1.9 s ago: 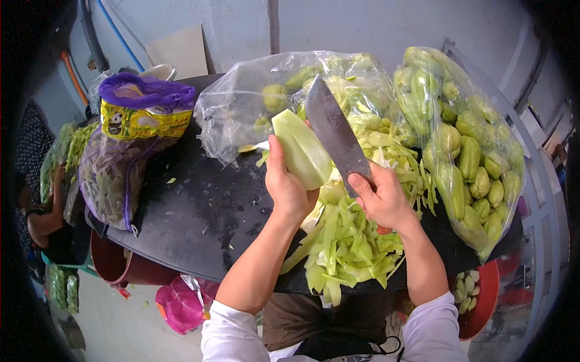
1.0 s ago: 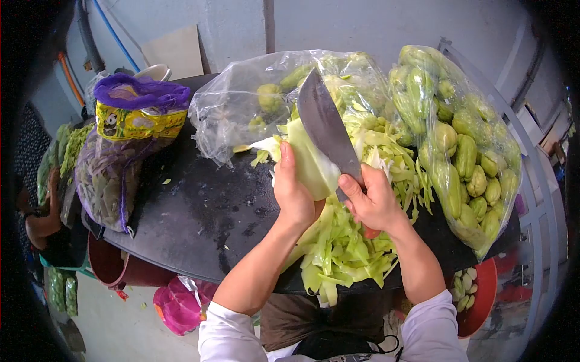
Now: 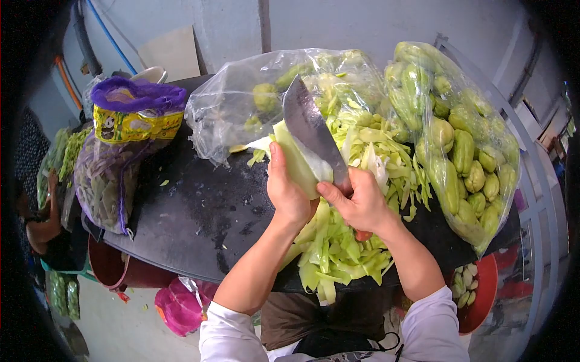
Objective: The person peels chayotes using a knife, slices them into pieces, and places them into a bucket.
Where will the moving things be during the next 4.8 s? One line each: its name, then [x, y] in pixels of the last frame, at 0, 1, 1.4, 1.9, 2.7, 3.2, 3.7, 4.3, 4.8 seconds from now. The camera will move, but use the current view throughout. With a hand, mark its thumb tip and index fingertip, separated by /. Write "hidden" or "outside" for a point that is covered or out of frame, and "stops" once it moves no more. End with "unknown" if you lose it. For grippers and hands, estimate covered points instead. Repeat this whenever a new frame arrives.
large knife with red handle: [320, 140] [405, 118] [362, 116] [360, 120] [356, 127] [354, 121] [349, 120] [360, 142] [370, 123]
peeled pale chayote half: [299, 161] [279, 145] [256, 143] [280, 144] [282, 145] [304, 148] [351, 176] [306, 144] [295, 142]
left hand: [271, 142]/[304, 132] [254, 128]/[287, 121] [233, 127]/[262, 123] [272, 125]/[288, 135] [277, 127]/[287, 138] [309, 149]/[302, 129] [356, 191]/[359, 150] [327, 150]/[315, 113] [281, 120]/[311, 123]
right hand: [319, 189]/[329, 189] [379, 155]/[381, 162] [371, 145]/[377, 157] [361, 149]/[373, 158] [365, 147]/[380, 164] [372, 142]/[382, 156] [372, 152]/[381, 148] [385, 164]/[394, 154] [383, 161]/[392, 163]

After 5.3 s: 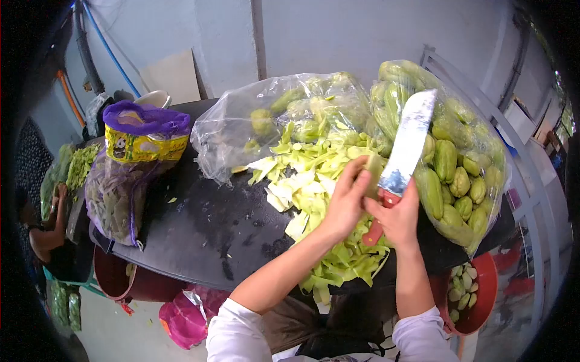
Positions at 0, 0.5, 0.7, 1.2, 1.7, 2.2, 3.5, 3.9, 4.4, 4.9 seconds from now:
large knife with red handle: [405, 154] [506, 256] [498, 291] [485, 288] [479, 292] [471, 292] [466, 292] [469, 289] stops
peeled pale chayote half: [372, 176] [481, 260] hidden hidden hidden hidden hidden hidden hidden hidden
whole green chayote: [478, 221] [478, 221] [478, 221] [478, 221] [478, 221] [478, 221] [478, 221] [481, 224] [483, 222] [487, 206]
left hand: [364, 168]/[370, 159] [390, 191]/[393, 181] [330, 165]/[333, 159] [369, 179]/[368, 174] [441, 205]/[451, 180] [429, 224]/[447, 202] [488, 239]/[482, 208] [483, 238]/[483, 206] [479, 234]/[490, 209] [488, 221]/[492, 189]
right hand: [362, 198]/[386, 170] [479, 264]/[495, 257] [481, 288]/[494, 287] [473, 291]/[476, 292] [465, 298]/[468, 300] [457, 299]/[459, 301] [451, 303]/[454, 303] [453, 302]/[457, 301] stops

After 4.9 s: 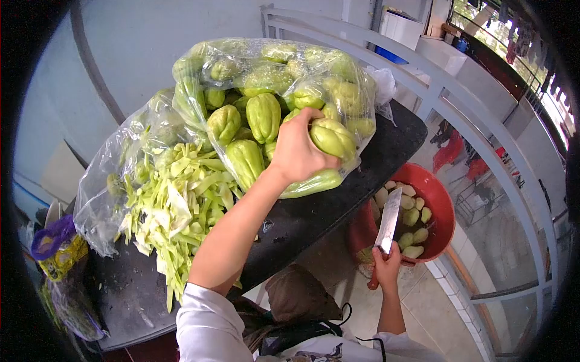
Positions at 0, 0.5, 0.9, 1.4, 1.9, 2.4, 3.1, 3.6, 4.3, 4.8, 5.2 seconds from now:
large knife with red handle: [388, 224] [386, 223] [379, 223] [298, 186] [121, 195] [114, 190] [122, 191] [137, 179] [129, 190] [120, 173] [118, 206]
whole green chayote: [333, 138] [322, 134] [242, 111] [134, 198] [129, 214] [127, 216] [127, 221] [124, 220] [121, 221] [129, 221] [132, 228]
left hand: [337, 158]/[322, 117] [333, 152]/[311, 114] [232, 108]/[219, 101] [110, 210]/[124, 197] [113, 224]/[122, 214] [120, 227]/[120, 214] [116, 231]/[119, 216] [104, 230]/[117, 214] [98, 227]/[115, 210] [100, 232]/[122, 216] [126, 247]/[129, 221]
right hand: [376, 248]/[381, 245] [373, 247]/[379, 244] [368, 248]/[374, 246] [289, 235]/[296, 215] [144, 212]/[144, 204] [138, 202]/[134, 193] [153, 204]/[146, 196] [160, 197]/[161, 189] [136, 231]/[140, 209] [136, 228]/[128, 187] [145, 219]/[139, 204]

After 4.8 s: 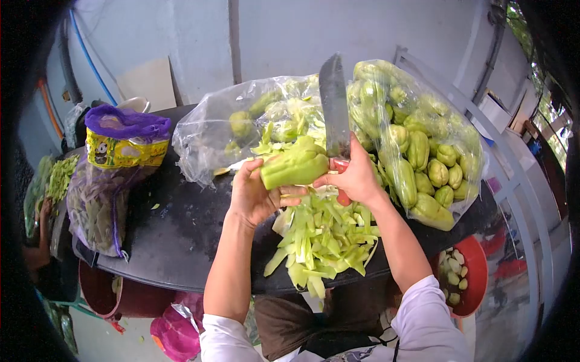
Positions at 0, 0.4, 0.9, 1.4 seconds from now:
large knife with red handle: [336, 119] [293, 144] [282, 167] [292, 172]
left hand: [256, 154]/[292, 156] [295, 187]/[298, 165] [298, 186]/[293, 170] [307, 192]/[300, 170]
right hand: [317, 176]/[330, 136] [318, 174]/[328, 157] [315, 171]/[325, 167] [326, 172]/[336, 169]

